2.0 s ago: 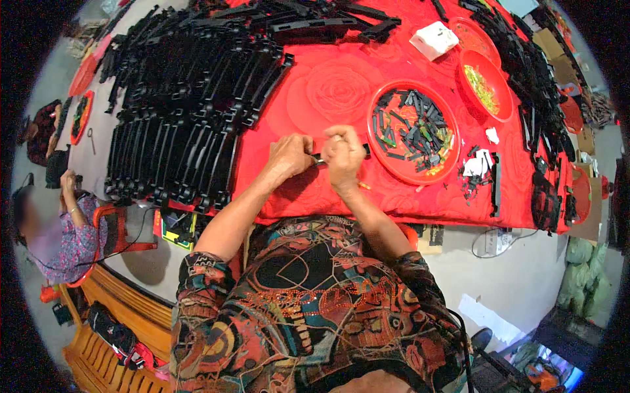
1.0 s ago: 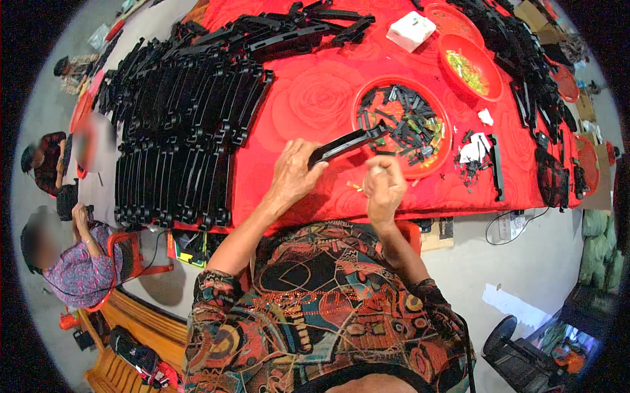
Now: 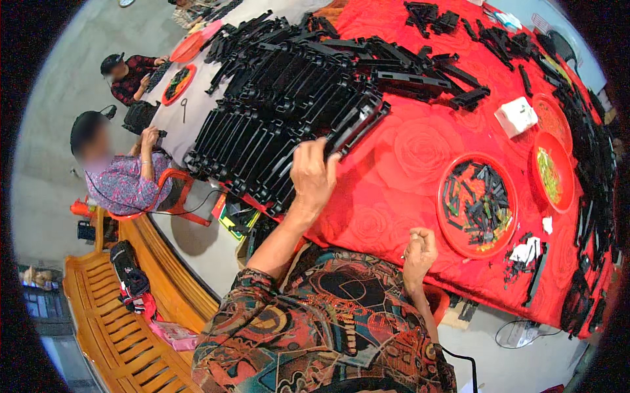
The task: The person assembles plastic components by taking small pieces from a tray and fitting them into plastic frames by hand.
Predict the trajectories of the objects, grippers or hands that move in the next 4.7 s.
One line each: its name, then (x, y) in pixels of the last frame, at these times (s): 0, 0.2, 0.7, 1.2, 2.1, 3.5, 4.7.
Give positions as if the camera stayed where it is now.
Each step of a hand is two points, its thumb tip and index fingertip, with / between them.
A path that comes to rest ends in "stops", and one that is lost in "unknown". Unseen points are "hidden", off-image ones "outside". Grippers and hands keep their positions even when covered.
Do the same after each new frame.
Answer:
long black plastic frame: (345, 128) (310, 96) (310, 91) hidden hidden hidden hidden
long black plastic frame: (411, 81) (411, 81) (411, 81) (412, 81) (392, 192) (389, 228) (389, 227)
thin metal hand tool: (405, 255) (406, 256) (408, 254) (417, 260) hidden (424, 249) hidden
small yellow-green strip: (419, 241) (419, 241) (419, 241) (419, 241) (419, 239) (406, 230) (388, 223)
left hand: (333, 153)/(324, 138) (307, 119)/(296, 104) (307, 112)/(296, 99) (392, 85)/(395, 79) (367, 196)/(369, 181) (372, 222)/(375, 214) (371, 229)/(379, 222)
right hand: (415, 235)/(412, 233) (415, 236)/(413, 235) (418, 236)/(416, 236) (428, 243)/(427, 242) (422, 247)/(426, 242) (415, 235)/(418, 233) (393, 238)/(399, 226)

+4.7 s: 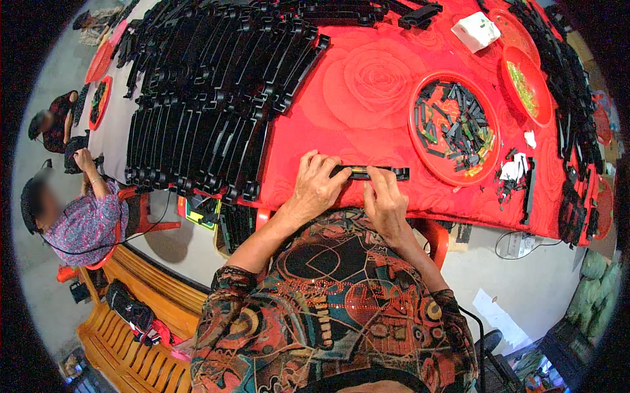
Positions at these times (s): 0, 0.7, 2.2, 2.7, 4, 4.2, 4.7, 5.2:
long black plastic frame: (361, 173) (361, 171) (367, 155) (374, 155) (368, 162) stops
thin metal hand tool: hidden hidden (399, 180) hidden (428, 176) (399, 187) (406, 189) (409, 163)
small yellow-green strip: (358, 170) hidden (370, 157) stops
small black cover strip: hidden hidden hidden (487, 152) (371, 170) (372, 172) (374, 191) (383, 163)
left hand: (340, 179)/(348, 169) (339, 180)/(349, 171) (346, 164)/(352, 155) (358, 165)/(362, 157) (364, 165)/(358, 179) (363, 175)/(355, 184) (364, 193)/(354, 195) (344, 165)/(338, 160)
right hand: (368, 183)/(372, 168) (364, 189)/(360, 171) (396, 177)/(390, 164) (484, 149)/(484, 143) (385, 184)/(384, 176) (386, 176)/(388, 170) (383, 189)/(387, 190) (386, 162)/(391, 166)

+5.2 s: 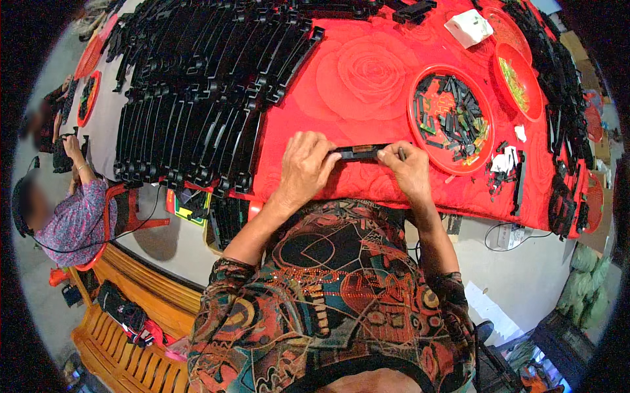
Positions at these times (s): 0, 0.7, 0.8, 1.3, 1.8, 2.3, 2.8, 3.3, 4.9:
long black plastic frame: (360, 152) (357, 153) (357, 153) (363, 152) (364, 154) (363, 154) (364, 155) (365, 151) (373, 153)
thin metal hand tool: (402, 154) (390, 148) (389, 148) (384, 151) (384, 153) (379, 155) (380, 157) (388, 150) (384, 150)
small black cover strip: (375, 154) (362, 150) (360, 149) (362, 150) (362, 152) (361, 152) (361, 154) (364, 150) hidden
left hand: (338, 156)/(332, 151) (339, 163)/(341, 149) (339, 163)/(340, 149) (344, 161)/(351, 152) (344, 162)/(351, 154) (343, 163)/(355, 152) (342, 164)/(354, 154) (344, 159)/(354, 152) (354, 163)/(367, 153)
right hand: (379, 153)/(383, 157) (373, 144)/(382, 150) (372, 144)/(382, 150) (372, 144)/(383, 149) (372, 149)/(383, 151) (370, 150)/(380, 151) (370, 152)/(379, 151) (378, 142)/(385, 147) (407, 133)/(399, 130)

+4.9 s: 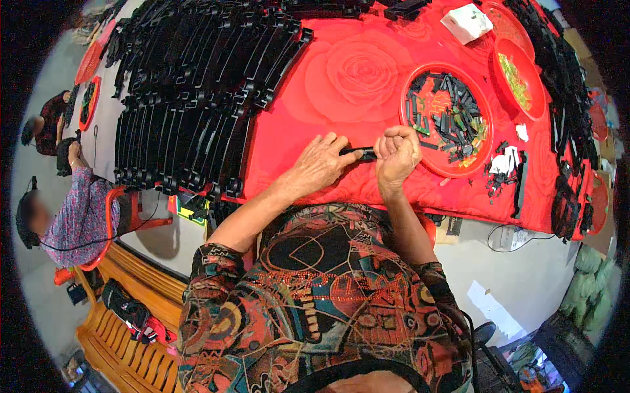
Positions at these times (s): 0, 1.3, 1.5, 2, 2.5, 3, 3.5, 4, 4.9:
thin metal hand tool: (376, 151) hidden hidden hidden (381, 149) (384, 166) (387, 182) (389, 181) (371, 146)
left hand: (347, 164)/(360, 154) (347, 158)/(354, 151) (348, 160)/(355, 153) (350, 163)/(358, 154) (349, 160)/(360, 150) (346, 156)/(346, 153) (343, 156)/(346, 151) (358, 148)/(360, 138) (358, 149)/(363, 141)
right hand: (400, 134)/(391, 131) (395, 131)/(387, 130) (395, 129)/(385, 129) (391, 132)/(381, 134) (406, 131)/(397, 131) (382, 151)/(376, 144) (382, 150)/(370, 147) (381, 149)/(370, 144) (399, 125)/(386, 116)

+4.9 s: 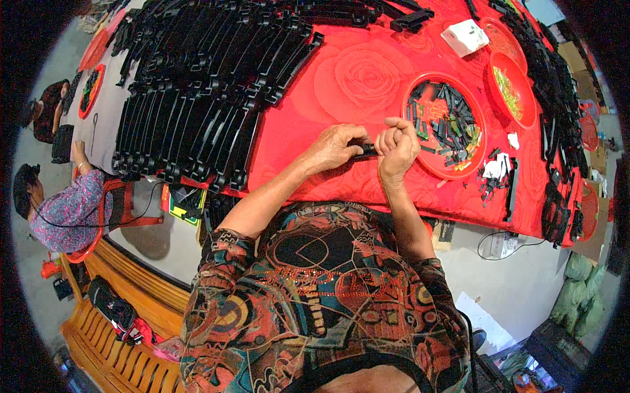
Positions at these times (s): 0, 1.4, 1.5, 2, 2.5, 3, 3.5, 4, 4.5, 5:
thin metal hand tool: (373, 148) (395, 147) (385, 146) hidden hidden hidden hidden hidden hidden hidden
left hand: (359, 152)/(364, 144) (358, 151)/(361, 143) (358, 150)/(361, 142) (358, 149)/(361, 140) (359, 151)/(363, 143) (359, 146)/(359, 136) (362, 147)/(358, 139) (342, 165)/(346, 153) (345, 160)/(352, 150) (343, 162)/(365, 148)
right hand: (400, 129)/(388, 120) (432, 118)/(419, 111) (423, 117)/(410, 111) (410, 119)/(392, 118) (398, 120)/(383, 122) (407, 128)/(401, 131) (374, 155)/(368, 146) (374, 160)/(370, 147) (390, 153)/(385, 142) (412, 122)/(399, 120)

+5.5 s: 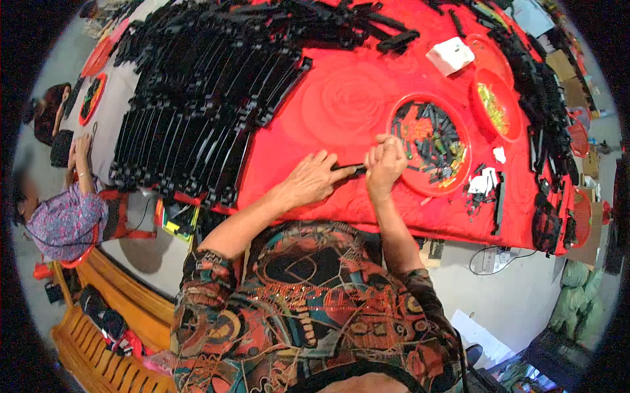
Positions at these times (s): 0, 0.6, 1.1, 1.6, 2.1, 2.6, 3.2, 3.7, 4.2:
long black plastic frame: (354, 169) (346, 173) (342, 172) (340, 172) (342, 168) (327, 165) (194, 150) (187, 151) (192, 144)
thin metal hand tool: (362, 169) (359, 170) (355, 170) (350, 170) (361, 178) (373, 187) (354, 210) (332, 237) (354, 231)
left hand: (331, 183)/(355, 168) (331, 187)/(352, 172) (327, 181)/(334, 171) (329, 180)/(335, 172) (329, 180)/(336, 172) (313, 182)/(314, 172) (195, 165)/(188, 159) (192, 170)/(181, 165) (197, 162)/(186, 158)
right hand: (392, 137)/(379, 138) (385, 138)/(373, 141) (384, 135)/(372, 137) (369, 138)/(358, 140) (356, 142)/(348, 142) (400, 164)/(391, 159) (359, 278)/(347, 269) (325, 245)/(321, 239) (331, 227)/(329, 225)

